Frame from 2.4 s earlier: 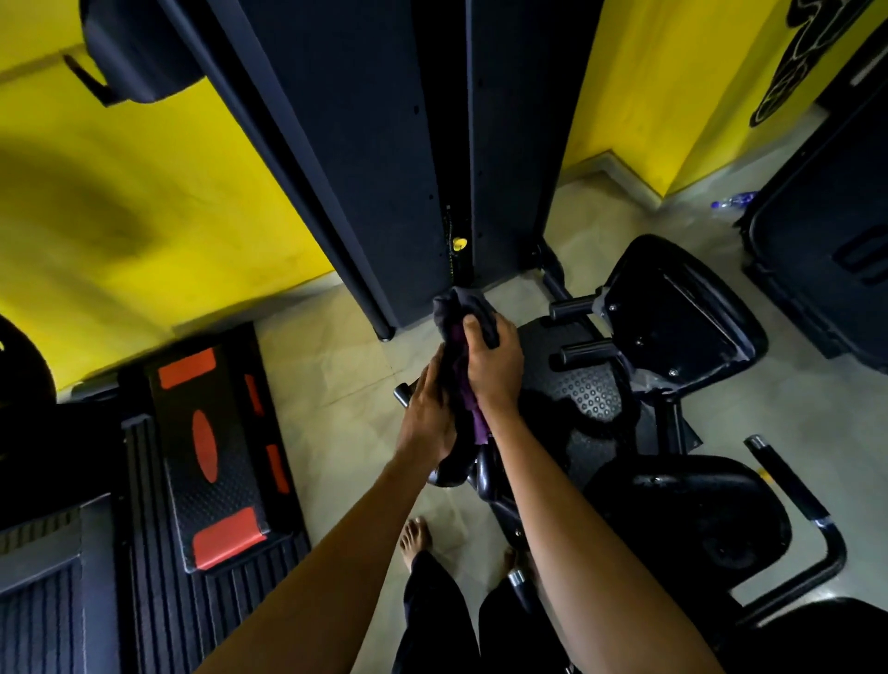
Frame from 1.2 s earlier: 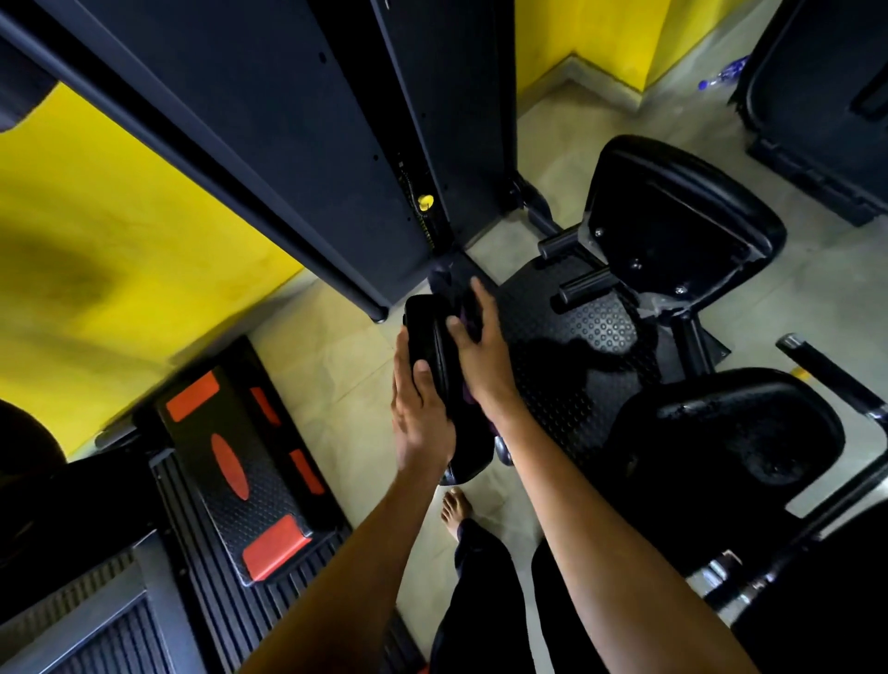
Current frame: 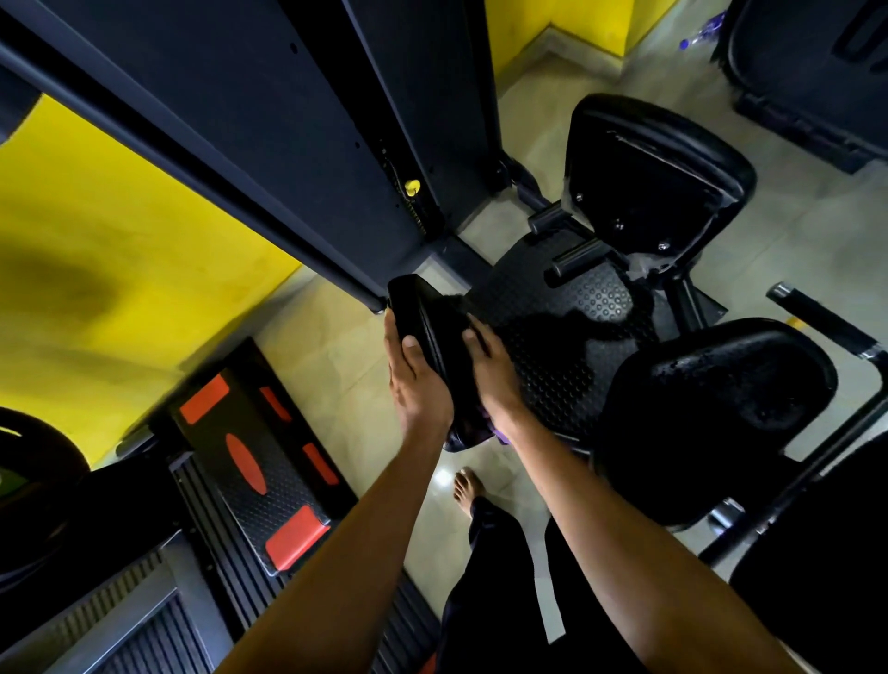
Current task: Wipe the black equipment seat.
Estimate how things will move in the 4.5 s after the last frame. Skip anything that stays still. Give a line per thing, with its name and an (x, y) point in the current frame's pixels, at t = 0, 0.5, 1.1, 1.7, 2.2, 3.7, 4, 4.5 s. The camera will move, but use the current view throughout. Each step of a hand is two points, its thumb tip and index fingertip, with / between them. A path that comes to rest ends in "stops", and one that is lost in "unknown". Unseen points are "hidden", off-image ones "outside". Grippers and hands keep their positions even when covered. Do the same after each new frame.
purple and grey cloth: (486, 396) (487, 430) (459, 438) (439, 436) (425, 420) (561, 287) (611, 266) (636, 174)
black swivelling thigh pad: (438, 361) (441, 361) (438, 360) (436, 346) (441, 341) (445, 357) stops
black swivelling thigh pad: (655, 183) (655, 183) (655, 183) (655, 183) (655, 183) (645, 189) (641, 186) (635, 148)
left hand: (401, 339)/(387, 312) (398, 337)/(388, 311) (401, 332)/(393, 304) (428, 316)/(414, 276) (431, 311)/(427, 270) (569, 181)/(567, 158) (625, 114)/(593, 108) (640, 79)/(639, 61)
right hand: (468, 332)/(465, 316) (480, 364)/(483, 353) (478, 386)/(485, 372) (469, 391)/(483, 385) (456, 380)/(474, 375) (590, 244)/(617, 238) (650, 229)/(684, 226) (664, 129)/(707, 119)

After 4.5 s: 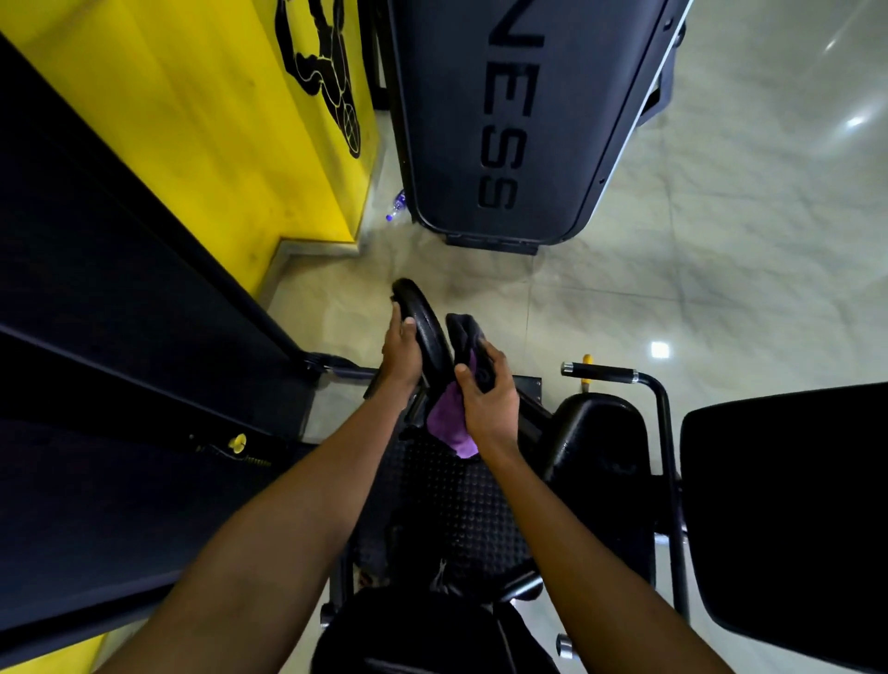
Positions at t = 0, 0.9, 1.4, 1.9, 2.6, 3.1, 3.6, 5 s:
purple and grey cloth: (458, 396) (414, 293) (444, 311) (464, 286) (454, 331) (456, 326) (463, 344) (436, 394)
left hand: (411, 322)/(400, 305) (415, 313)/(425, 309) (432, 300)/(427, 274) (434, 295)/(434, 270) (436, 295)/(436, 272) (430, 294)/(430, 271) (432, 296)/(425, 275) (428, 303)/(418, 283)
right hand: (457, 362)/(476, 340) (423, 299)/(417, 289) (450, 277)/(437, 280) (456, 293)/(466, 280) (449, 344)/(456, 334) (439, 339)/(447, 317) (446, 344)/(457, 323) (442, 383)/(454, 373)

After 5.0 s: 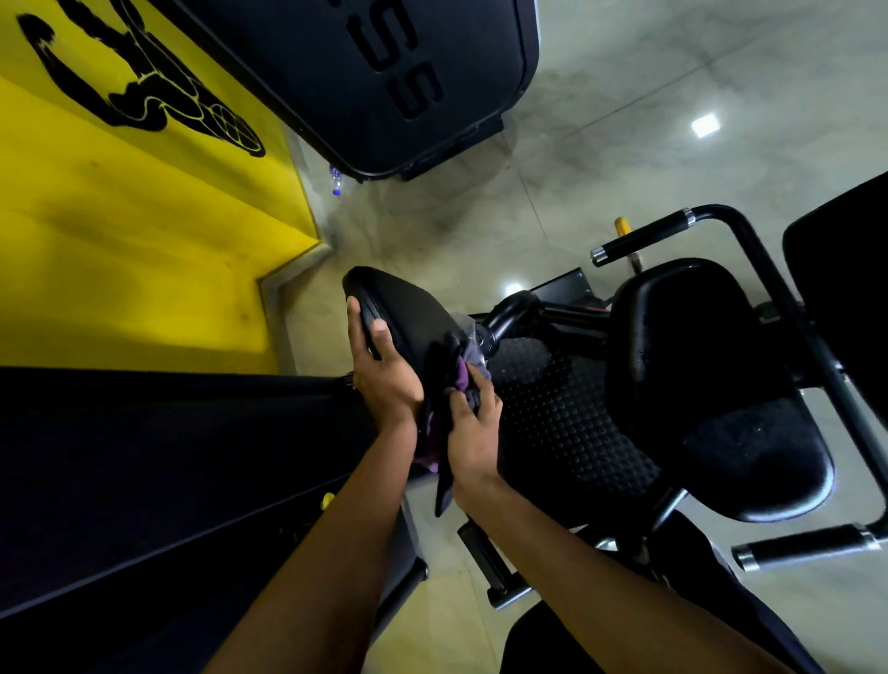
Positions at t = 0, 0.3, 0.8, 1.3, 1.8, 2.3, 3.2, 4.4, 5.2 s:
purple and grey cloth: (455, 403) (468, 391) (486, 421) (584, 458) (652, 412) (653, 353) (649, 314) (676, 298) (728, 361)
black swivelling thigh pad: (409, 345) (415, 337) (410, 336) (439, 360) (454, 295) stops
left hand: (377, 321)/(355, 301) (371, 314)/(355, 292) (376, 329)/(354, 309) (499, 436)/(485, 416) (606, 397)/(598, 384) (595, 350)/(605, 348) (625, 330)/(608, 320) (621, 329)/(609, 316) (626, 339)/(606, 322)
right hand: (454, 388)/(464, 364) (474, 367)/(474, 351) (479, 370)/(478, 363) (582, 433)/(598, 394) (665, 386)/(681, 342) (619, 346)/(632, 307) (627, 298)/(639, 271) (636, 306)/(644, 275) (674, 379)/(668, 343)

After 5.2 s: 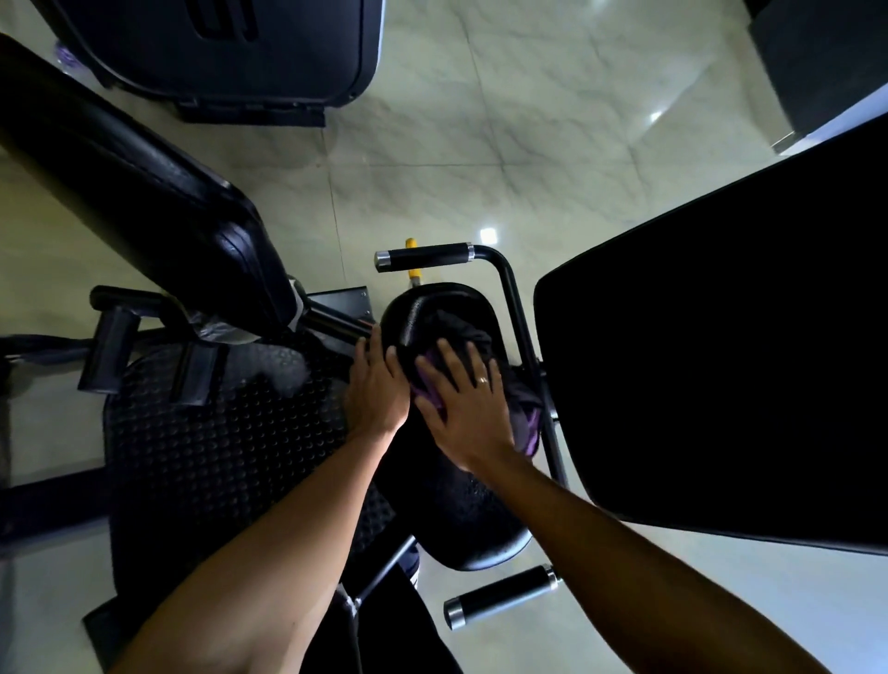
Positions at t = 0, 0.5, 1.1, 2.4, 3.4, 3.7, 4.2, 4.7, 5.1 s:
purple and grey cloth: (479, 389) (490, 382) (489, 395) (438, 438) (414, 441) (435, 485) (444, 475) (482, 482) (511, 511)
left hand: (389, 350)/(374, 329) (397, 360)/(375, 335) (400, 363)/(379, 337) (390, 381)/(377, 346) (382, 389)/(376, 354) (389, 400)/(402, 364) (408, 438)/(435, 405) (416, 449)/(440, 414) (458, 439)/(478, 410)
right hand: (427, 402)/(430, 363) (472, 336)/(503, 322) (443, 367)/(466, 343) (389, 450)/(416, 417) (370, 466)/(409, 417) (406, 527)/(436, 482) (400, 522)/(434, 471) (436, 464)/(471, 436) (488, 508)/(522, 489)

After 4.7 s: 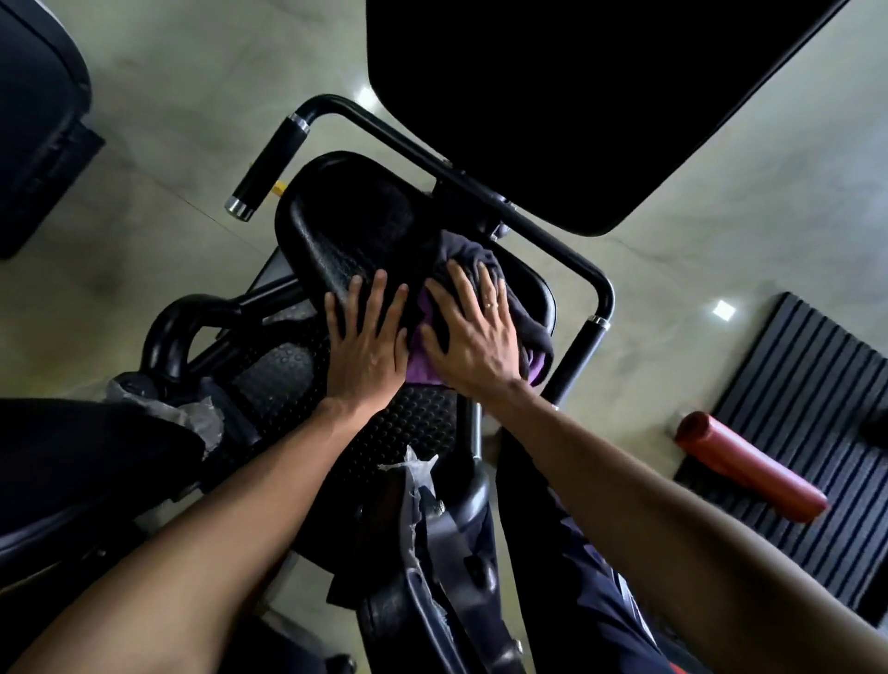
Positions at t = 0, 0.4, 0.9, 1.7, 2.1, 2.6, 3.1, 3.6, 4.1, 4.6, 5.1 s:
purple and grey cloth: (475, 306) (519, 305) (482, 278) (525, 340) (523, 305) (546, 331) (685, 363) outside outside outside outside
left hand: (402, 329)/(396, 287) (429, 292)/(424, 254) (438, 288)/(425, 241) (436, 287)/(428, 244) (436, 288)/(429, 244) (441, 297)/(447, 257) (591, 282)/(591, 230) outside/(862, 149) outside outside outside
right hand: (425, 326)/(436, 279) (498, 319)/(515, 281) (461, 247)/(481, 215) (507, 332)/(546, 325) (536, 269)/(548, 271) (543, 328)/(563, 294) (687, 333)/(754, 255) outside outside outside outside

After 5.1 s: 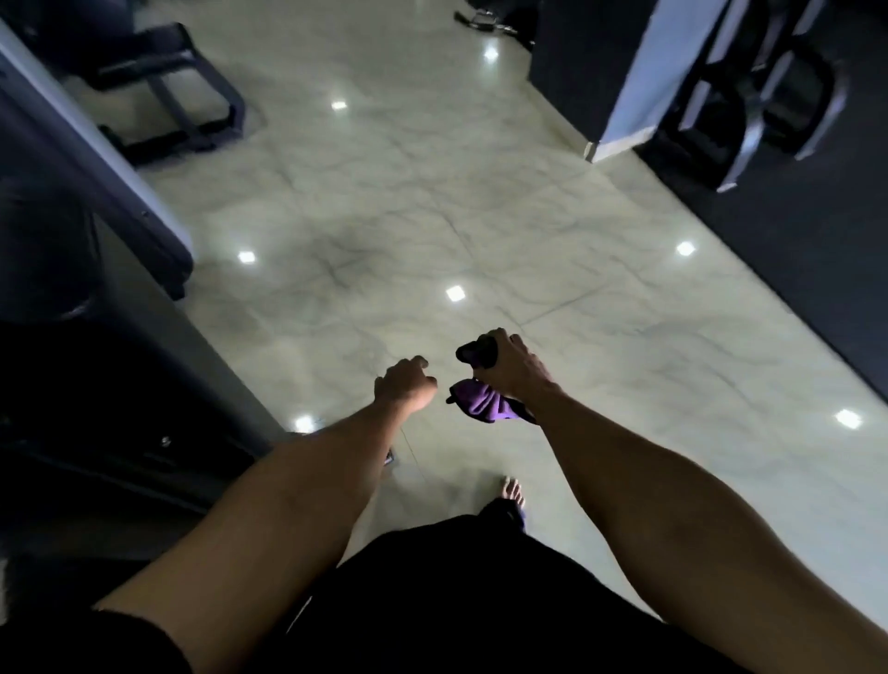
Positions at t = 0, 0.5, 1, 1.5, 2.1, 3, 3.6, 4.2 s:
purple and grey cloth: (483, 385) (457, 295) (371, 235) (277, 216) (140, 240) (50, 318) (81, 312) outside
left hand: (426, 377)/(425, 360) (396, 303)/(387, 296) (326, 251)/(317, 252) (231, 239)/(224, 251) (116, 287)/(116, 306) (93, 330)/(111, 352) (139, 302)/(164, 322) (53, 179)/(93, 187)
right hand: (479, 371)/(488, 340) (450, 290)/(446, 266) (359, 229)/(349, 213) (263, 213)/(246, 207) (122, 242)/(98, 248) (48, 315)/(25, 350) (77, 306)/(69, 344) outside

